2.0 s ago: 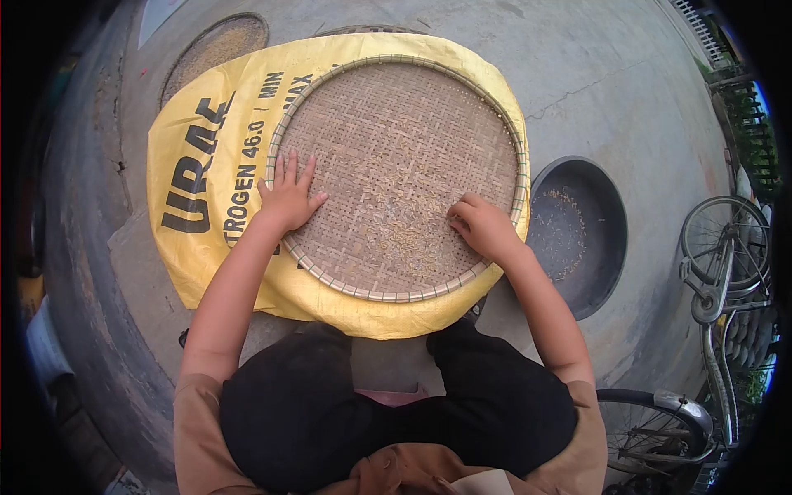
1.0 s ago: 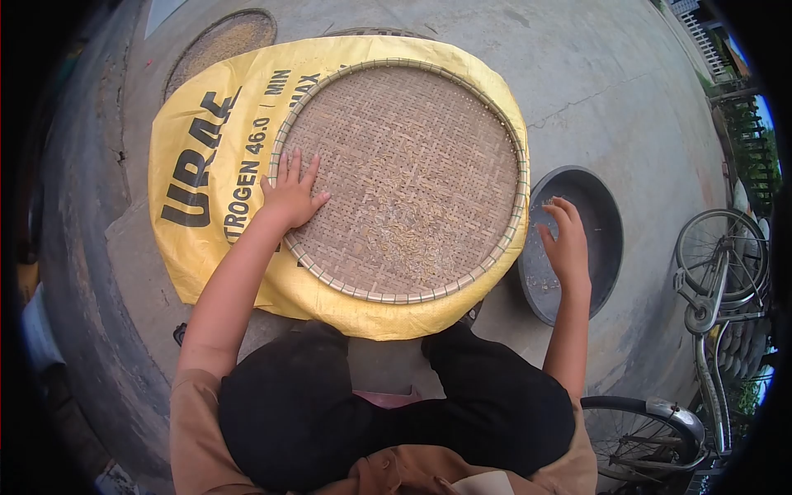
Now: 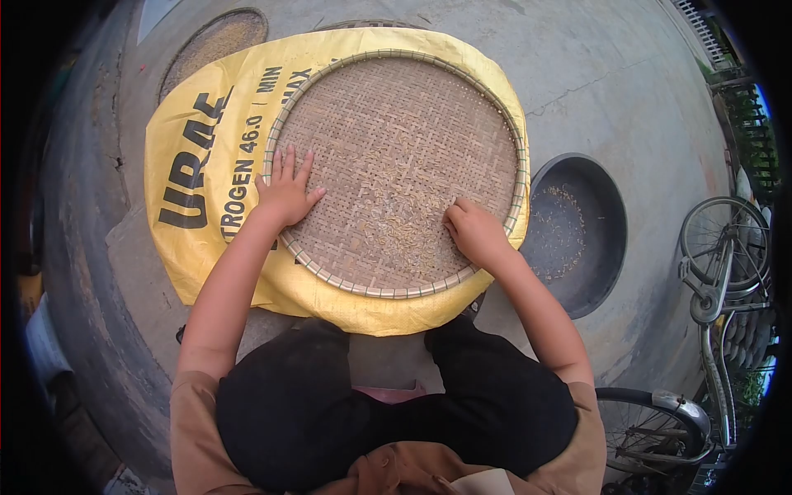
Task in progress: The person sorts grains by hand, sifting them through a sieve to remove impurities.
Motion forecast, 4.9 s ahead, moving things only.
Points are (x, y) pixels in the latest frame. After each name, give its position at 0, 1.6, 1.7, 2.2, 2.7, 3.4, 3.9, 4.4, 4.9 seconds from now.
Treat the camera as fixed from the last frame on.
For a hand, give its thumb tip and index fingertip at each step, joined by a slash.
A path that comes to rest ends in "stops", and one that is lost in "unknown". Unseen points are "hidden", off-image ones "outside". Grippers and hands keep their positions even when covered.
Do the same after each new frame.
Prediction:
right hand: (450, 223)/(453, 220) (449, 206)/(449, 205) (449, 205)/(449, 203) (549, 223)/(555, 220) (447, 201)/(451, 196) (462, 196)/(466, 193) (477, 207)/(473, 196) (446, 200)/(445, 197) (442, 200)/(443, 197)

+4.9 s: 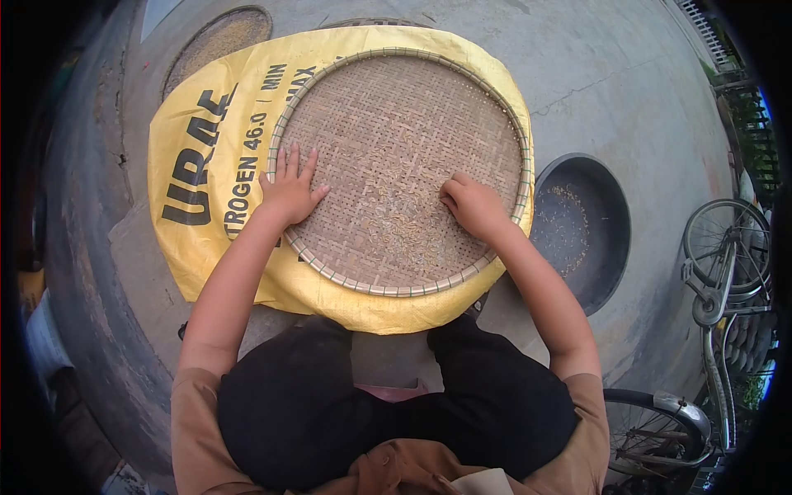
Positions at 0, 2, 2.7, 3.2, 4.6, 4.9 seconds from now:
round woven bamboo sieve: (401, 172) (401, 172) (401, 172) (401, 172) (538, 165) (536, 167)
right hand: (446, 199)/(448, 196) (488, 209)/(492, 207) (562, 209)/(568, 197) (437, 250)/(438, 239) (633, 224)/(629, 217) (630, 226)/(626, 216)

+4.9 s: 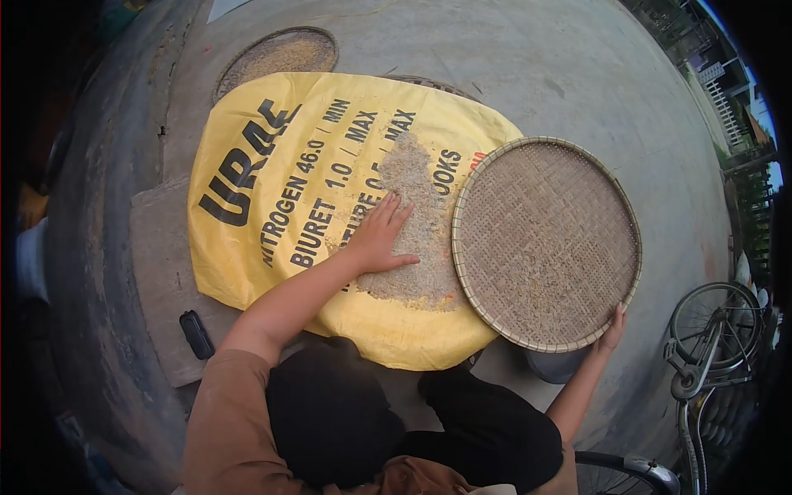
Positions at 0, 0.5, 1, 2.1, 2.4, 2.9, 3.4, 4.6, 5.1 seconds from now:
round woven bamboo sieve: (547, 245) (537, 240) (485, 235) (487, 234) (498, 240) (514, 243) (483, 233) (519, 244) (518, 242)
left hand: (416, 255)/(407, 202) (402, 251)/(409, 236) (434, 214)/(432, 196) (454, 228)/(451, 205) (368, 196)/(362, 173) (387, 224)/(383, 215) (460, 235)/(459, 216) (430, 281)/(425, 233) (408, 197)/(396, 194)
right hand: (621, 304)/(618, 296) (608, 301)/(607, 293) (576, 279)/(574, 272) (577, 278)/(575, 270) (583, 286)/(581, 279) (589, 295)/(588, 288) (569, 281)/(567, 272) (593, 298)/(591, 291) (589, 298)/(588, 291)

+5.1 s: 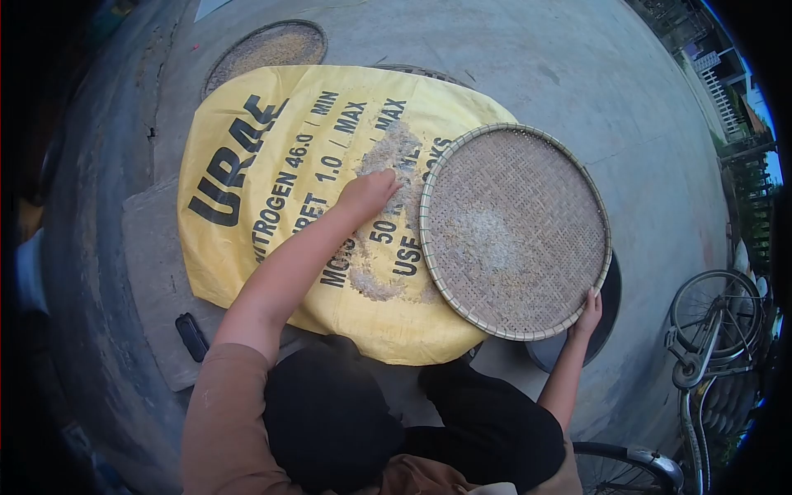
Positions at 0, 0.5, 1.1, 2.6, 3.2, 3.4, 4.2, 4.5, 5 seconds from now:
round woven bamboo sieve: (516, 231) (480, 227) (505, 240) stops
left hand: (401, 189)/(388, 186) (458, 201)/(455, 212) (396, 229)/(390, 185) (389, 311)/(396, 258) (367, 189)/(357, 159) (396, 241)/(393, 199) (445, 206)/(439, 208) (380, 188)/(375, 164) (408, 224)/(414, 173)
right hand: (590, 288)/(589, 281) (572, 275)/(571, 267) (592, 286)/(592, 279) (594, 285)/(592, 280) (590, 288)/(588, 281) stops

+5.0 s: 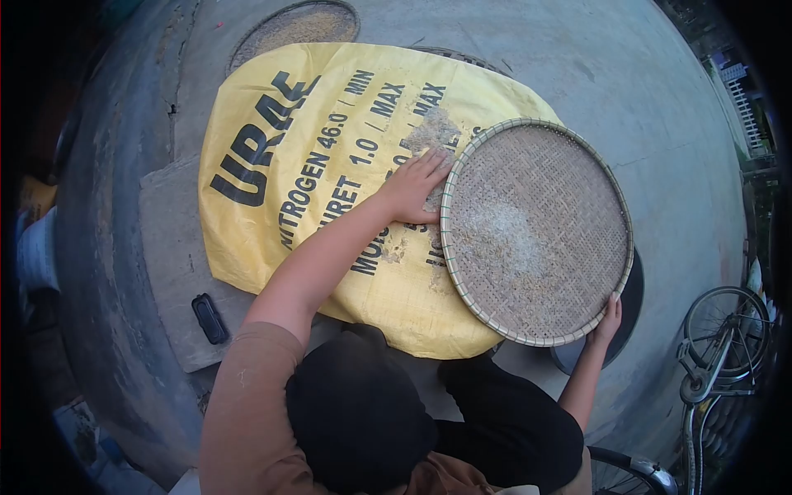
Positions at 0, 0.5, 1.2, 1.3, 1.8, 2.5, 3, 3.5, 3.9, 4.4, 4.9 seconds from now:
round woven bamboo sieve: (537, 231) (541, 236) (521, 233) (520, 232) (519, 232) (520, 232) (518, 233) (517, 232) (520, 232) (517, 230) (499, 219)
left hand: (442, 213)/(451, 162) (445, 208)/(442, 198) (505, 241)/(505, 226) (497, 242)/(497, 227) (441, 190)/(437, 155) (412, 150)/(394, 151) (422, 159)/(414, 143) (389, 189)/(401, 177) (483, 241)/(486, 218) (459, 207)/(471, 183) (408, 154)/(397, 145)
right hand: (613, 294)/(610, 287) (611, 299)/(601, 286) (606, 294)/(599, 286) (603, 293)/(596, 286) (602, 293)/(596, 286) (601, 292)/(594, 285) (600, 293)/(593, 287) (601, 293)/(592, 286) (601, 292)/(592, 286) (600, 286)/(592, 282) (608, 273)/(597, 266)

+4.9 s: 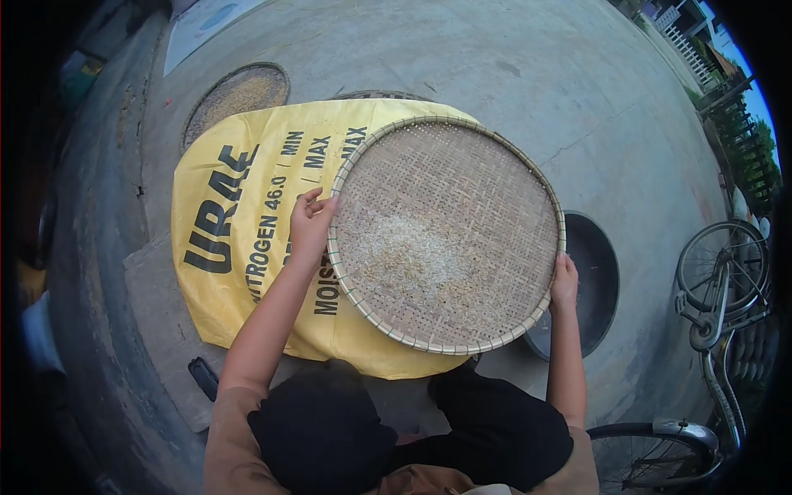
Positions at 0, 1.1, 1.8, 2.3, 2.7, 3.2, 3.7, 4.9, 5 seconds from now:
round woven bamboo sieve: (445, 235) (406, 248) (405, 255) stops
left hand: (331, 199)/(323, 193) (297, 244)/(299, 238) (324, 248)/(312, 213) (329, 252)/(318, 225) stops
right hand: (562, 254)/(551, 251) (516, 243)/(521, 244) (474, 230)/(475, 223) (474, 226)/(478, 223) (560, 241)/(563, 240) (500, 252)/(495, 246) (491, 263)/(490, 260) (541, 268)/(544, 257) (522, 259)/(523, 248)

